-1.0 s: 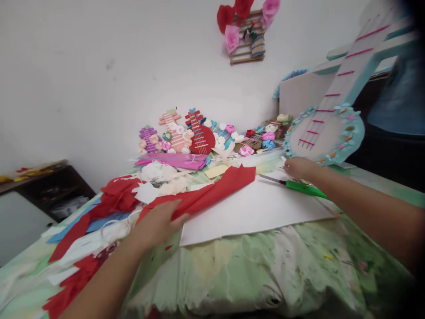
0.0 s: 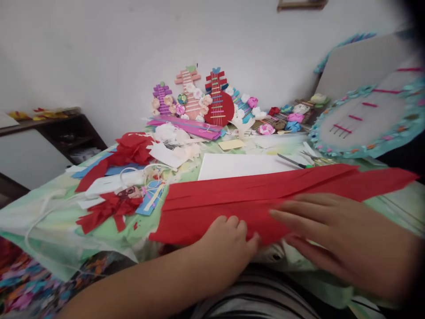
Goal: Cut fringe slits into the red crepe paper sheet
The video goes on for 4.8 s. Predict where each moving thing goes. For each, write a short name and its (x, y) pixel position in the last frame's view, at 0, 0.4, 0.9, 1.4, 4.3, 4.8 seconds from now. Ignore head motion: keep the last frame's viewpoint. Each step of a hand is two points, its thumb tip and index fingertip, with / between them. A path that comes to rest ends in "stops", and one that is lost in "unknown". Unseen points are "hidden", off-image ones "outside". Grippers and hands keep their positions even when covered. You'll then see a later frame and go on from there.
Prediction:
red crepe paper sheet: (266, 202) (246, 211) (246, 211) (249, 170) (275, 172) (269, 174)
gold-handled scissors: (319, 161) (319, 161) (319, 161) hidden (312, 160) (351, 160)
left hand: (244, 261)/(252, 241) (233, 244)/(246, 218) (216, 249)/(221, 218) (204, 187)/(207, 188) (237, 177)/(238, 182) (245, 169)/(241, 174)

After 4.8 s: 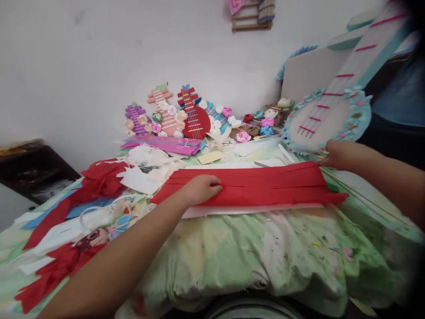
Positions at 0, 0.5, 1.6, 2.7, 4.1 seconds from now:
red crepe paper sheet: (246, 187) (239, 190) (234, 189) (228, 187) (228, 187)
gold-handled scissors: (321, 157) (306, 215) (278, 211) (289, 202) (275, 213)
left hand: (221, 186)/(219, 191) (217, 201)/(219, 204) (212, 196)/(213, 199) (244, 204)/(244, 189) (240, 199)/(241, 200)
right hand: (313, 156)/(328, 154) (313, 242)/(316, 224) (284, 231)/(293, 218) (293, 217)/(303, 213) (281, 235)/(292, 219)

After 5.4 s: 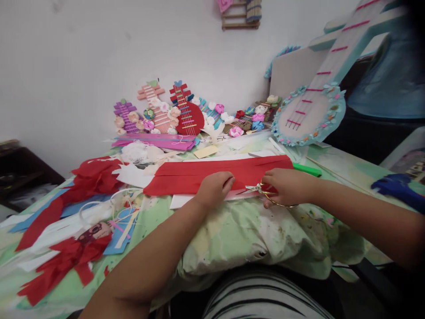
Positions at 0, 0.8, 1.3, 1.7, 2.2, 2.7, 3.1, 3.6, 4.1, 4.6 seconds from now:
gold-handled scissors: (259, 188) (257, 195) (261, 196) (258, 196) (270, 190) (267, 189) (267, 185) (265, 180) (251, 181) (246, 186)
left hand: (233, 179)/(232, 183) (232, 184)/(230, 183) (232, 185)/(230, 177) (233, 186)/(230, 177) (230, 182)/(230, 184) (232, 190)/(230, 183) (230, 186)/(228, 181) (229, 181)/(228, 177) stops
right hand: (265, 204)/(267, 190) (263, 209)/(271, 198) (265, 204)/(273, 200) (260, 210)/(270, 200) (272, 204)/(283, 196) (270, 203)/(279, 194) (269, 197)/(276, 192) (268, 194)/(275, 185) (256, 194)/(262, 184) (247, 199)/(257, 189)

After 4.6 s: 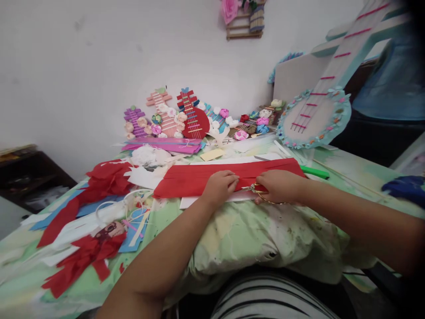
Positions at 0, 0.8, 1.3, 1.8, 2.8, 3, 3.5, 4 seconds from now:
gold-handled scissors: (254, 188) (255, 190) (248, 189) (249, 187) (245, 187) (246, 187) (240, 176) (240, 181)
left hand: (236, 181)/(239, 179) (236, 180)/(239, 181) (236, 180)/(239, 181) (236, 180)/(238, 179) (235, 177)/(239, 176) (230, 172)/(233, 172) (218, 161)/(217, 161) unknown
right hand: (255, 200)/(264, 190) (258, 203)/(267, 194) (250, 199)/(260, 192) (250, 199)/(262, 192) (245, 199)/(257, 191) (247, 199)/(258, 190) (241, 191)/(244, 179) (245, 189)/(247, 184)

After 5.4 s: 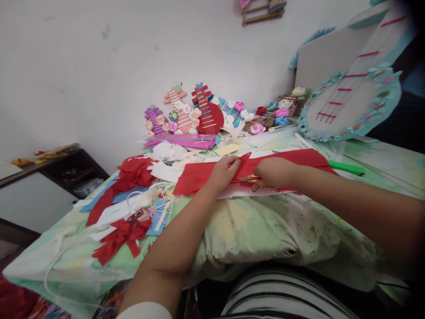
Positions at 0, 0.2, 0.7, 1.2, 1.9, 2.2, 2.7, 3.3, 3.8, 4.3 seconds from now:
red crepe paper sheet: (252, 172) (253, 171) (255, 171) (256, 171) (258, 170) (257, 170) (262, 170) (267, 170) (272, 169) (273, 169)
gold-handled scissors: (250, 178) (252, 181) (248, 181) (247, 182) (241, 183) (241, 182) (238, 182) (246, 177) (251, 175) (233, 178)
narrow red crepe paper strip: (242, 162) (245, 165) (246, 165) (239, 162) (232, 159) (235, 158) (235, 159) (204, 149) (177, 158) (200, 148)
left hand: (240, 161)/(243, 164) (243, 164)/(246, 166) (243, 161)/(246, 163) (236, 157)/(239, 158) (231, 151)/(232, 153) (233, 150)/(235, 152) (233, 150)/(235, 151) (200, 136)/(201, 143) (174, 144)/(175, 151) (196, 135)/(196, 145)
right hand: (253, 190)/(264, 182) (255, 192)/(266, 183) (246, 193)/(258, 185) (246, 193)/(260, 187) (241, 194)/(254, 187) (240, 193)/(254, 186) (236, 192)/(248, 185) (243, 187)/(254, 181) (248, 184)/(257, 180) (231, 193)/(243, 180)

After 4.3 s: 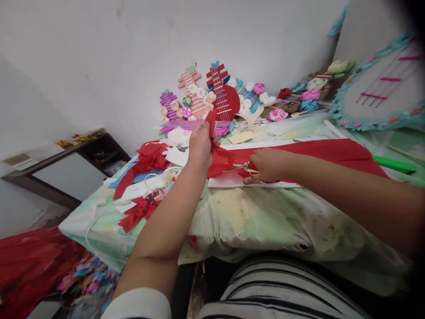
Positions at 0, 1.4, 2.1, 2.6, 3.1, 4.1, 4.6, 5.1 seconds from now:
red crepe paper sheet: (292, 159) (293, 164) (290, 166) (278, 164) (278, 164) (279, 162) (276, 162) (273, 163)
gold-handled scissors: (246, 167) hidden (214, 180) (274, 163) (286, 162) (279, 169) (275, 175) (269, 175)
narrow red crepe paper strip: (212, 133) (212, 132) (206, 135) (176, 132) hidden hidden hidden hidden
left hand: (209, 119)/(208, 130) (207, 118)/(208, 126) (199, 115)/(199, 124) (161, 101)/(168, 113) unknown

